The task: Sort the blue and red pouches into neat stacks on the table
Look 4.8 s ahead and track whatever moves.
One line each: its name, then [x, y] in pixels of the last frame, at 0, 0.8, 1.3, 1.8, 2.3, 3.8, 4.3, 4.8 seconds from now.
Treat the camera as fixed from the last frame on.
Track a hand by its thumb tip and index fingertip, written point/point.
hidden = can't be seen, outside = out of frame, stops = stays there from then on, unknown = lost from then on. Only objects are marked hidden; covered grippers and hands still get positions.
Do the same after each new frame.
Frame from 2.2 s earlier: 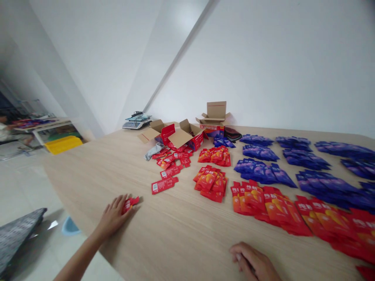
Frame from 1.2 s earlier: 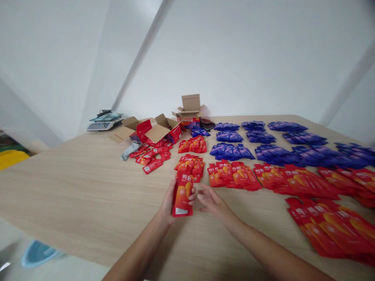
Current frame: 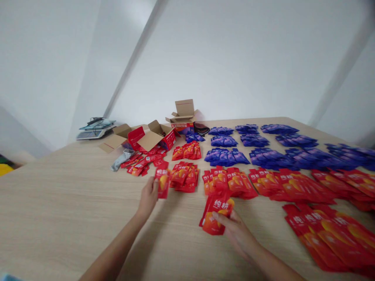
bunch of red pouches: [216, 213] [220, 216] [214, 196] [229, 215] hidden [232, 217] [235, 217] [240, 212]
red pouch: hidden [149, 157] [197, 186] hidden hidden hidden hidden hidden
red pouch: hidden hidden hidden hidden hidden [150, 163] [174, 166] [220, 198]
left hand: [157, 181]/[160, 184] [153, 160]/[154, 158] [187, 183]/[188, 192] [161, 164]/[164, 157] [161, 157]/[161, 158] [151, 169]/[149, 165] [171, 169]/[173, 168] [228, 220]/[221, 190]
right hand: [214, 214]/[213, 208] [217, 219]/[218, 205] [214, 195]/[215, 186] [226, 216]/[229, 197] unknown

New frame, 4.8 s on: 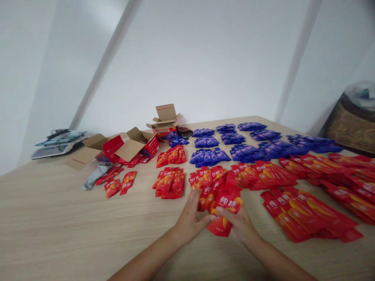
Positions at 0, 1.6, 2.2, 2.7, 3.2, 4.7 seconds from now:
bunch of red pouches: [224, 208] [221, 219] [221, 219] [229, 224] [225, 224] [226, 217]
red pouch: [128, 182] [132, 178] [142, 180] hidden hidden hidden
red pouch: [112, 187] [117, 182] [139, 188] [196, 229] [196, 229] hidden
left hand: [214, 218]/[206, 190] [136, 182]/[124, 179] [144, 187]/[142, 180] [203, 213]/[203, 212] unknown
right hand: [217, 209]/[218, 197] [218, 208]/[215, 211] [216, 219]/[217, 207] [226, 229]/[220, 204] [222, 226]/[219, 200] [226, 221]/[228, 191]

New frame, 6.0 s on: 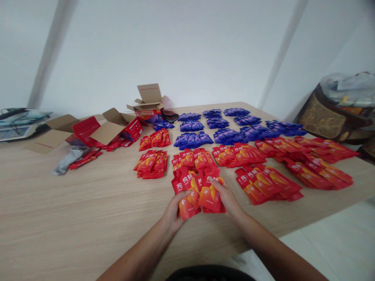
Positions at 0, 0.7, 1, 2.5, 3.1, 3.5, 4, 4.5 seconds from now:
bunch of red pouches: [197, 193] [199, 192] [199, 194] [207, 199] [209, 203] [209, 195] [213, 199] [215, 198]
left hand: [192, 193]/[196, 187] [191, 193]/[193, 188] [193, 191]/[193, 185] [208, 216]/[204, 191] [210, 219]/[204, 186] [207, 194]/[203, 183] [208, 213]/[200, 184] [221, 227]/[214, 193]
right hand: [210, 179]/[210, 176] [212, 178]/[211, 176] [214, 178]/[211, 176] [216, 185]/[216, 186] [209, 206]/[215, 177] [212, 186]/[215, 177] [217, 188]/[218, 179] [223, 185]/[222, 183]

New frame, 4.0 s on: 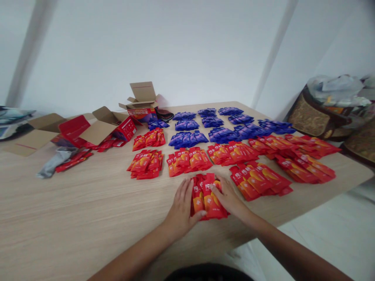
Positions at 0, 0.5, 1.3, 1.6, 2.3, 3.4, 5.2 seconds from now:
left hand: [204, 211]/[195, 183] [216, 224]/[209, 191] [217, 215]/[219, 195] [218, 215]/[215, 191] [210, 203]/[207, 183] [209, 233]/[207, 194] [193, 201]/[197, 185]
right hand: [212, 186]/[213, 177] [218, 183]/[217, 181] [219, 189]/[215, 179] [217, 189]/[215, 177] [213, 194]/[208, 180] [214, 203]/[209, 187] [205, 213]/[194, 211]

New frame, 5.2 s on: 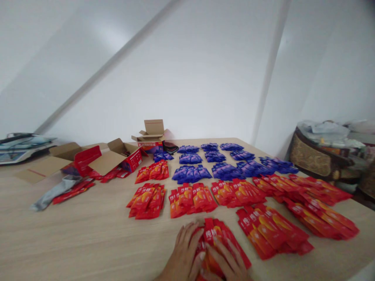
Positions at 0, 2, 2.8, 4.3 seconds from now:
bunch of red pouches: [218, 246] hidden [215, 259] [215, 259]
small bunch of red pouches: [121, 173] hidden [95, 212] [206, 215]

